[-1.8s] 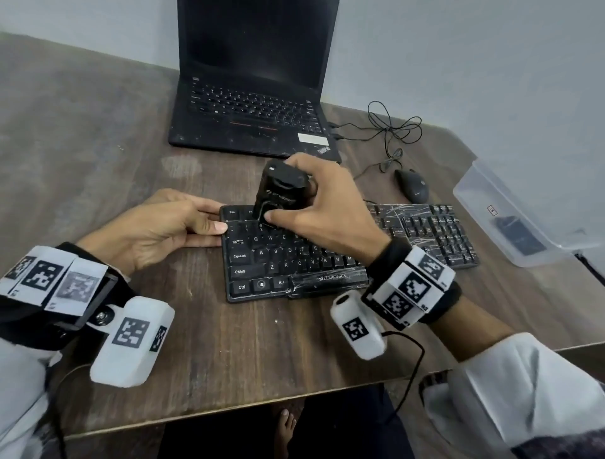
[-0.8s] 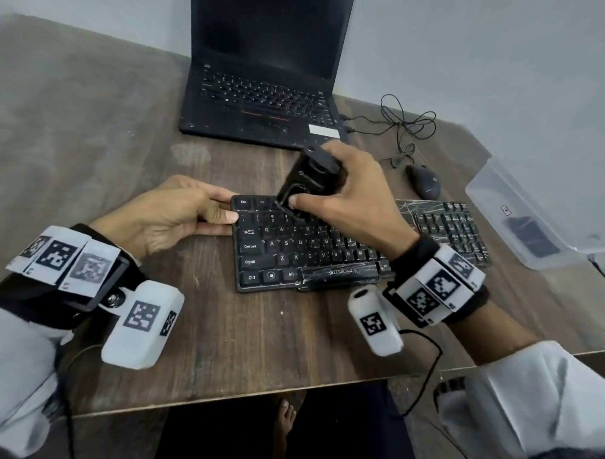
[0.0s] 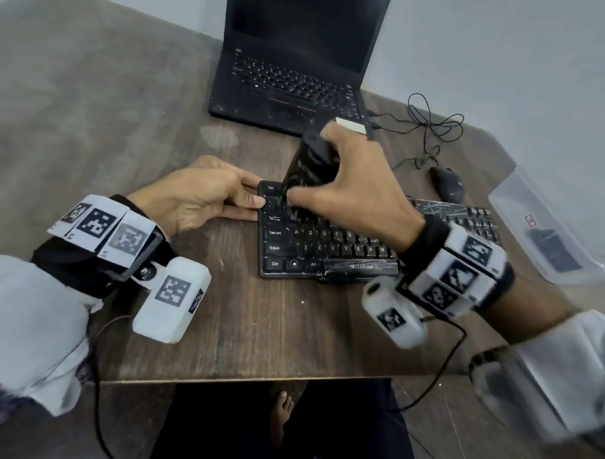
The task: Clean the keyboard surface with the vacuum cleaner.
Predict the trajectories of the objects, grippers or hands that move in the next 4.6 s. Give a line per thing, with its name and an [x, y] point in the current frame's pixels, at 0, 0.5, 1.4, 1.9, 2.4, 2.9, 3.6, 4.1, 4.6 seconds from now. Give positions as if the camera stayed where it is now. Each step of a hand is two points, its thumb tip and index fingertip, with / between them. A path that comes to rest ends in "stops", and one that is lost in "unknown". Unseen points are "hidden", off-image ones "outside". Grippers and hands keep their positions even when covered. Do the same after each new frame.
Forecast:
small black handheld vacuum cleaner: [311, 170] [325, 186] [331, 256] [325, 252] [320, 239] [305, 226] [359, 248] [360, 243] [361, 238]
right hand: [292, 194]/[319, 168] [303, 209]/[330, 180] [320, 274]/[317, 241] [314, 265]/[317, 233] [311, 253]/[318, 220] [295, 244]/[304, 210] [344, 265]/[351, 233] [347, 263]/[349, 229] [348, 256]/[352, 224]

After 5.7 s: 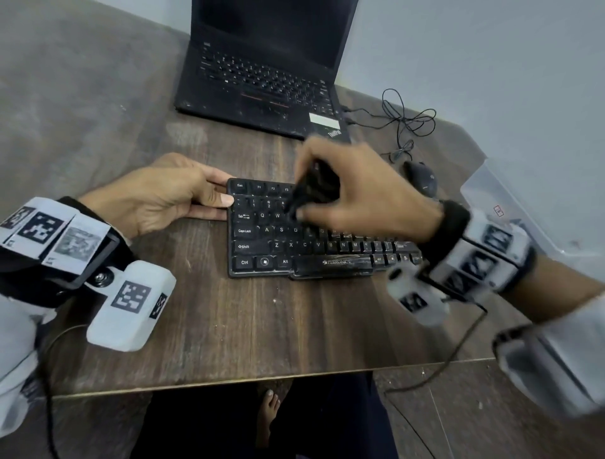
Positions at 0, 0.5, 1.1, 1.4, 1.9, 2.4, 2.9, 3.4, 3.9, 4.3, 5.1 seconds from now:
small black handheld vacuum cleaner: [314, 186] [336, 231] [327, 185] [327, 207] [342, 189] [367, 219] [359, 241] [346, 241] [315, 253] [323, 258] [322, 231]
left hand: [224, 208]/[241, 189] [224, 206]/[242, 190] [225, 206]/[242, 189] [223, 207]/[240, 188] [225, 205]/[241, 188] [225, 205]/[242, 188] [221, 207]/[240, 188] [219, 207]/[240, 189] [219, 205]/[240, 187] [235, 203]/[259, 187] [241, 216]/[257, 186]
right hand: [303, 212]/[302, 182] [323, 246]/[332, 221] [314, 199]/[328, 179] [318, 218]/[328, 195] [330, 208]/[338, 180] [351, 234]/[359, 205] [345, 253]/[354, 224] [327, 255]/[342, 228] [300, 269]/[314, 239] [306, 275]/[320, 245] [310, 243]/[325, 217]

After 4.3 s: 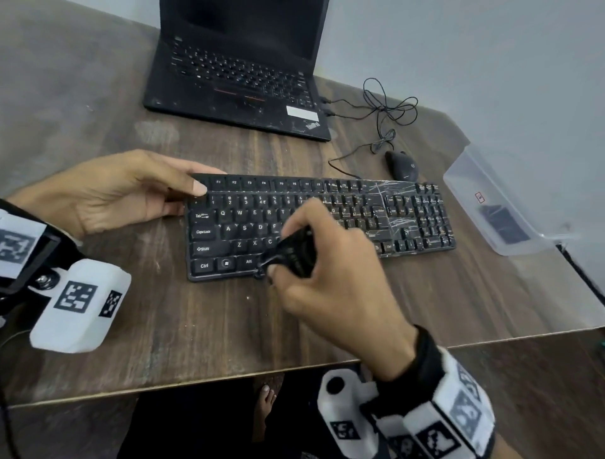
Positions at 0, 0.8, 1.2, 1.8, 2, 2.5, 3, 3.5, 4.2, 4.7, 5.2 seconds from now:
small black handheld vacuum cleaner: [291, 253] [290, 225] [267, 232] [316, 181] [323, 174] [283, 199] [307, 168] [302, 162] [316, 177] [339, 222] [416, 182]
black wired keyboard: [326, 223] [320, 227] [320, 227] [319, 225] [319, 227] [319, 230] [319, 229] [318, 229] [317, 232] [315, 234] [321, 237]
left hand: [203, 200]/[230, 183] [205, 213]/[227, 182] [206, 217]/[229, 184] [197, 213]/[227, 183] [198, 214]/[227, 185] [197, 217]/[228, 188] [201, 227]/[229, 190] [201, 223]/[229, 191] [198, 216]/[229, 188] [203, 221]/[227, 187] [205, 228]/[236, 202]
right hand: [276, 270]/[287, 240] [279, 238]/[291, 210] [256, 247]/[264, 215] [300, 200]/[308, 171] [306, 191]/[316, 160] [278, 214]/[283, 182] [297, 183]/[306, 150] [289, 179]/[294, 146] [302, 198]/[307, 164] [327, 241]/[327, 205] [395, 189]/[415, 163]

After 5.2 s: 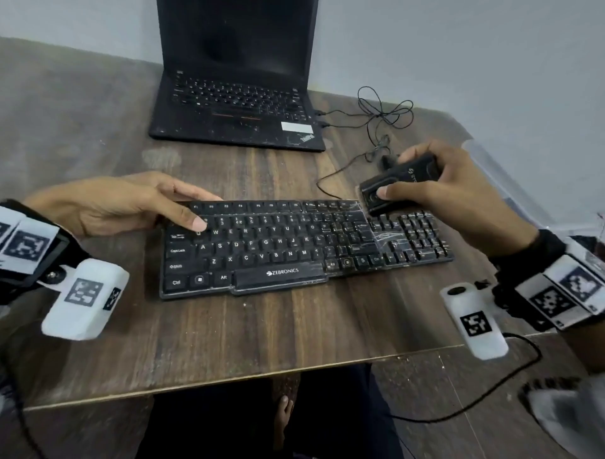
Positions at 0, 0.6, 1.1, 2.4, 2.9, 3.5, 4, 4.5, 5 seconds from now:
small black handheld vacuum cleaner: [399, 184] [331, 200] [302, 191] [333, 231] [289, 287] [334, 275] [317, 265] [361, 245] [327, 263]
black wired keyboard: [312, 243] [310, 240] [302, 238] [296, 235] [293, 232] [294, 231] [300, 230] [299, 231] [294, 233]
left hand: [200, 241]/[230, 216] [197, 238]/[232, 212] [195, 238]/[231, 210] [197, 241]/[234, 208] [194, 244]/[232, 207] [198, 249]/[235, 210] [207, 244]/[237, 215] [203, 252]/[238, 214] [186, 240]/[228, 202]
right hand: [379, 192]/[396, 165] [315, 220]/[317, 189] [293, 207]/[287, 176] [314, 250]/[320, 220] [269, 298]/[275, 269] [307, 273]/[325, 250] [293, 267]/[305, 246] [338, 244]/[351, 228] [308, 271]/[317, 248]

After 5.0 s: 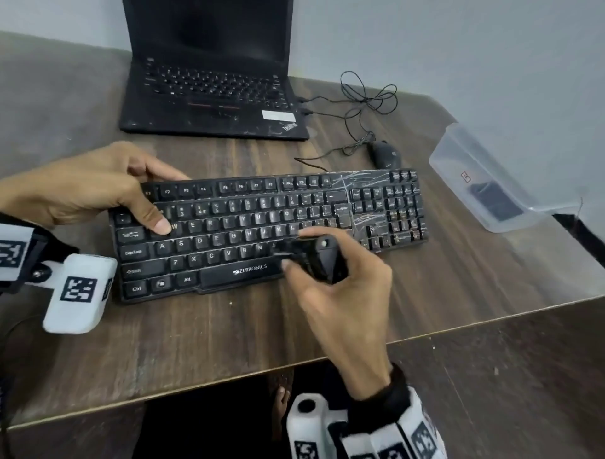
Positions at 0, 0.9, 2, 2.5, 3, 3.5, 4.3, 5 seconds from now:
small black handheld vacuum cleaner: [314, 256] [378, 236] [333, 188] [313, 161] [293, 217] [275, 173] [298, 221] [282, 153]
black wired keyboard: [279, 227] [272, 226] [265, 224] [261, 224] [263, 224] [267, 226] [273, 225] [273, 224]
left hand: [162, 240]/[207, 198] [143, 247]/[198, 190] [170, 217]/[192, 188] [149, 240]/[199, 190] [154, 234]/[198, 193] [155, 233]/[200, 193] [155, 236]/[198, 190] [153, 233]/[197, 188]
right hand: [294, 265]/[302, 241] [354, 236]/[368, 221] [317, 204]/[318, 177] [301, 175]/[296, 146] [288, 231]/[274, 205] [266, 192]/[252, 167] [293, 232]/[275, 212] [273, 173]/[263, 146]

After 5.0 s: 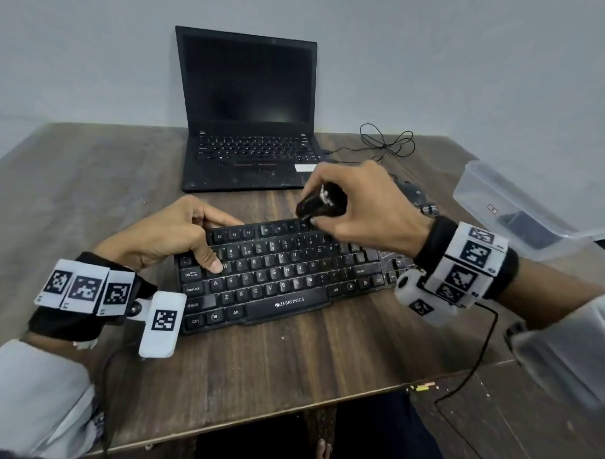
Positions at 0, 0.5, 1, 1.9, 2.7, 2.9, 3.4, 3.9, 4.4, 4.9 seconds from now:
small black handheld vacuum cleaner: [322, 203] [332, 262] [346, 223] [356, 226] [362, 210] [368, 281] [375, 284] [377, 283] [364, 200] [370, 261]
right hand: [316, 219]/[307, 198] [330, 275]/[315, 257] [339, 237]/[331, 215] [349, 241]/[339, 220] [354, 229]/[349, 208] [362, 298]/[351, 276] [370, 301]/[358, 280] [372, 303]/[359, 282] [352, 218]/[349, 198] [368, 276]/[353, 256]

